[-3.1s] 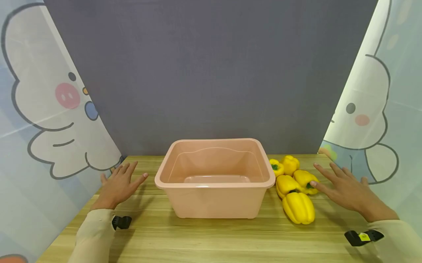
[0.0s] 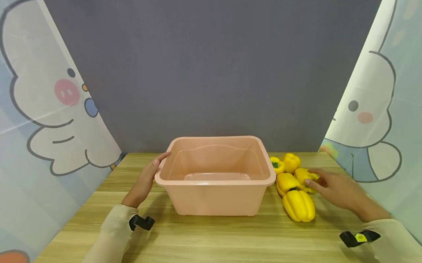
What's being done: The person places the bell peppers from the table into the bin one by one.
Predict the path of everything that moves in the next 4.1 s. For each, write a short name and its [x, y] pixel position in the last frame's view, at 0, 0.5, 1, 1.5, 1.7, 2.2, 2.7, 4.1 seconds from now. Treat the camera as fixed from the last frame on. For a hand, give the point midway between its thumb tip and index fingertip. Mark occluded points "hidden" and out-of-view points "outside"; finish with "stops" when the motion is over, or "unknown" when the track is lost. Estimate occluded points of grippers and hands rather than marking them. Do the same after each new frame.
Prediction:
yellow bell pepper: [299, 206] [299, 206] [299, 206] [299, 207] [299, 207] [299, 207] [303, 208] [314, 208]
right hand: [311, 180] [308, 186] [302, 194] [297, 199] [297, 199] [298, 200] [303, 202] [312, 204]

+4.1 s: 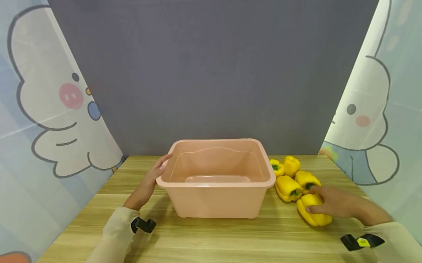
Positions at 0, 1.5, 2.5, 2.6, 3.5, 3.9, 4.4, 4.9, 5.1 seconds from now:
yellow bell pepper: [314, 210] [314, 200] [311, 182] [311, 182] [309, 176] [308, 175] [302, 173] [290, 166] [289, 164]
right hand: [312, 206] [315, 199] [318, 178] [319, 177] [318, 172] [317, 171] [311, 170] [299, 163] [299, 161]

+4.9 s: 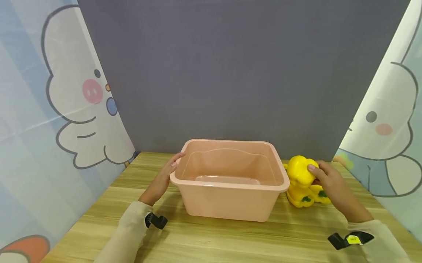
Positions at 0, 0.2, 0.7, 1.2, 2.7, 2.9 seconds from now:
yellow bell pepper: [303, 171] [302, 169] [300, 165] [296, 156] [277, 146] [273, 146]
right hand: [313, 169] [313, 166] [313, 162] [309, 152] [284, 142] [279, 142]

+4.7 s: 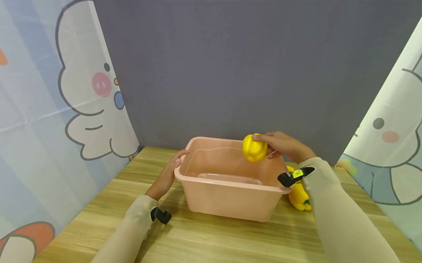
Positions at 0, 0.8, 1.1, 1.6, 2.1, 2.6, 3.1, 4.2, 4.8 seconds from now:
yellow bell pepper: [255, 148] [247, 148] [244, 149] [242, 151] [241, 152] [240, 153] [209, 176] stops
right hand: [258, 144] [248, 145] [245, 144] [243, 147] [242, 149] [241, 149] [243, 147] [263, 145] [280, 142]

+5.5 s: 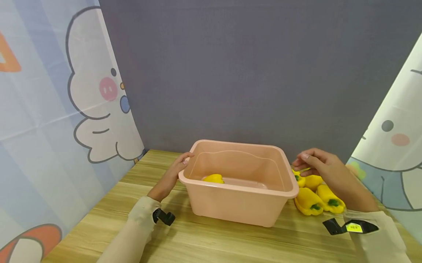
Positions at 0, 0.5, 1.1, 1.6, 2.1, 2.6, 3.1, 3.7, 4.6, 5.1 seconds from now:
right hand: [303, 159] [308, 167] [317, 169] [332, 169] [337, 172] [341, 175] [343, 180] [349, 184] [349, 191] [343, 191]

